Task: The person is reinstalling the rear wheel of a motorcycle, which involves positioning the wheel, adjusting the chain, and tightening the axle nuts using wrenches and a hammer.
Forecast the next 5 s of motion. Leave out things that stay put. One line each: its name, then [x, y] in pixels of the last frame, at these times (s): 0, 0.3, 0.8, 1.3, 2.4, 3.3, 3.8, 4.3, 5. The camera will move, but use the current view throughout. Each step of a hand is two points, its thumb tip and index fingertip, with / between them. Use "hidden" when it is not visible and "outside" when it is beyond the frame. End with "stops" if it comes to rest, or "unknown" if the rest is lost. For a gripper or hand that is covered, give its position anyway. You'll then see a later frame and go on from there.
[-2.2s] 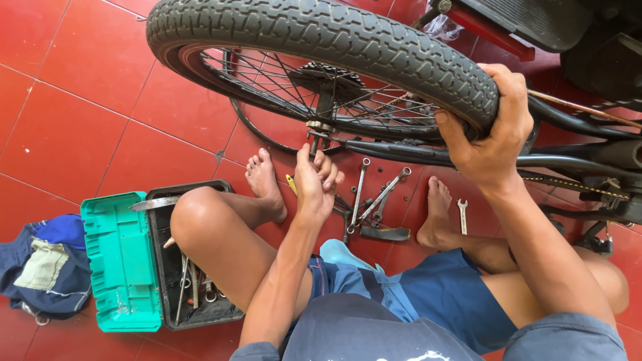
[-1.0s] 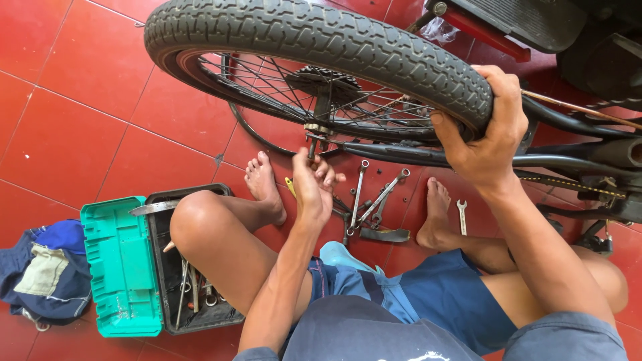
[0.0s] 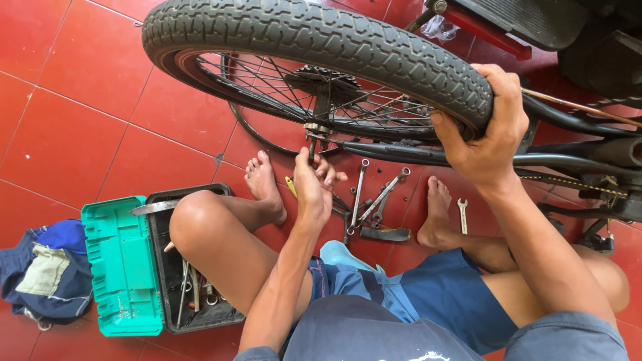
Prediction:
left hand: [307, 149]/[318, 163] [311, 150]/[311, 171] [301, 146]/[322, 164] [306, 146]/[315, 171] [295, 147]/[315, 155] [324, 163]/[327, 170] [383, 178]/[388, 171] [345, 184]/[341, 183] [317, 189]/[316, 179]
right hand: [438, 109]/[476, 72] [438, 109]/[477, 72] [437, 108]/[476, 71] [436, 108]/[475, 71] [437, 108]/[477, 71] [436, 107]/[479, 64] [382, 202]/[377, 203] [353, 197]/[358, 193] [366, 208]/[372, 199]

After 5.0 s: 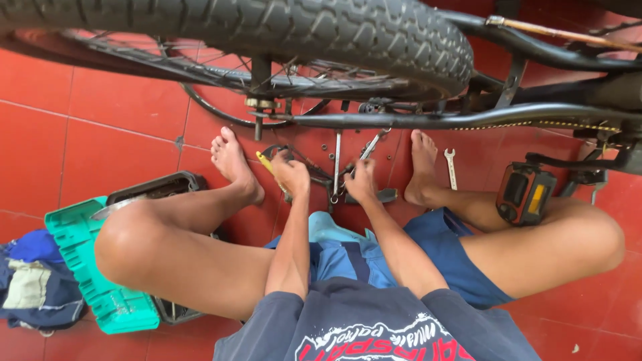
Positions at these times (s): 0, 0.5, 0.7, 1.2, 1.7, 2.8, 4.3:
black kickstand with spring: [317, 174] [317, 174] [317, 174] [316, 172] [306, 173] [286, 184] [123, 208]
long silver ring wrench: [337, 162] [337, 162] [337, 162] [337, 155] [346, 150] [352, 151] hidden
silver double-ended ring wrench: [367, 152] [367, 152] [367, 152] [367, 152] [367, 152] [364, 161] [347, 192]
left hand: [289, 163]/[286, 152] [300, 178]/[291, 173] [308, 173]/[300, 172] [302, 155]/[295, 157] [286, 152]/[287, 155] [274, 159]/[270, 158] [216, 171]/[221, 145]
right hand: [346, 175]/[351, 164] [354, 187]/[357, 187] [336, 187]/[354, 189] [338, 192]/[351, 181] [357, 179]/[364, 178] [352, 174]/[374, 160] [280, 165]/[273, 173]

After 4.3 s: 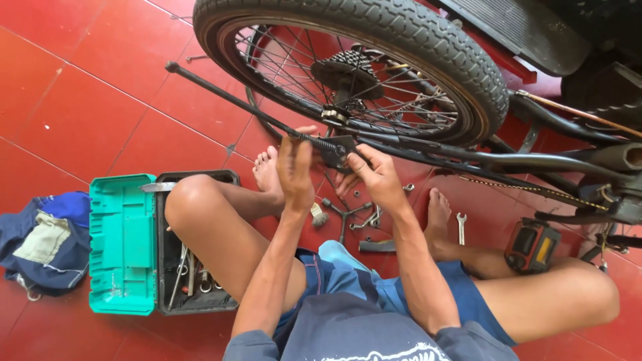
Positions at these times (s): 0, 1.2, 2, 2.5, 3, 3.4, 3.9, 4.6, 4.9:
black kickstand with spring: [276, 124] [288, 157] [278, 93] [310, 97] [339, 93] [296, 117] [342, 144] [331, 156] [316, 158]
left hand: [306, 143]/[314, 127] [235, 120]/[266, 140] [238, 60]/[266, 82] [306, 68]/[313, 93] [349, 68]/[353, 92] [284, 71]/[303, 105] [355, 99]/[358, 132] [323, 118]/[335, 151] [295, 126]/[317, 156]
right hand: [348, 156]/[339, 162] [351, 188]/[339, 192] [348, 140]/[346, 145] [335, 147]/[333, 153] [330, 148]/[328, 160] [336, 173]/[322, 174] [359, 184]/[322, 225] [366, 197]/[328, 188] [375, 195]/[336, 181]

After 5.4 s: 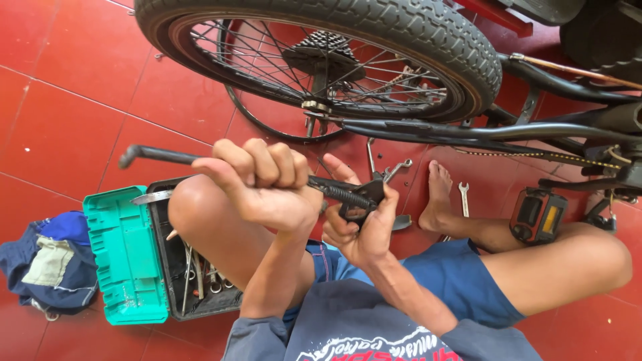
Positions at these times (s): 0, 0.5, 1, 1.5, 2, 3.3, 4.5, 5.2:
black kickstand with spring: [261, 174] [258, 169] [257, 129] [267, 120] [244, 132] [243, 87] [247, 92] [250, 95]
left hand: [203, 165]/[246, 179] [180, 166]/[226, 176] [188, 110]/[225, 114] [231, 96]/[246, 101] [218, 105]/[214, 109] [237, 82]/[202, 55] [242, 85]/[201, 68] [272, 91]/[274, 83]
right hand: [387, 182]/[329, 156] [377, 172]/[315, 176] [325, 172]/[331, 166] [355, 148]/[352, 136] [319, 141]/[307, 139] [328, 124]/[329, 120] [323, 120]/[328, 112] [328, 118]/[327, 110]

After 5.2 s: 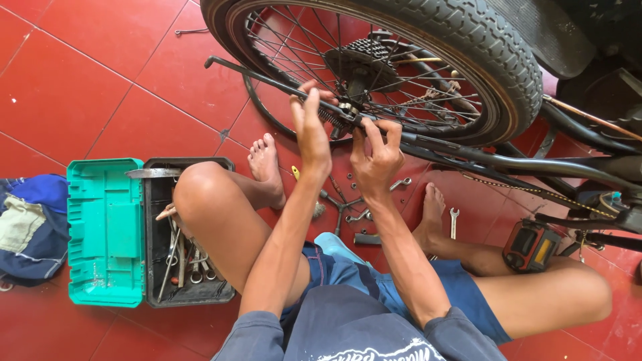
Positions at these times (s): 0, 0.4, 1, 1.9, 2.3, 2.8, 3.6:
left hand: [312, 91]/[313, 83] [322, 94]/[325, 91] [348, 130]/[334, 115] [348, 167]/[345, 163] [354, 166]/[353, 162] [336, 150]/[323, 146] [342, 144]/[331, 138]

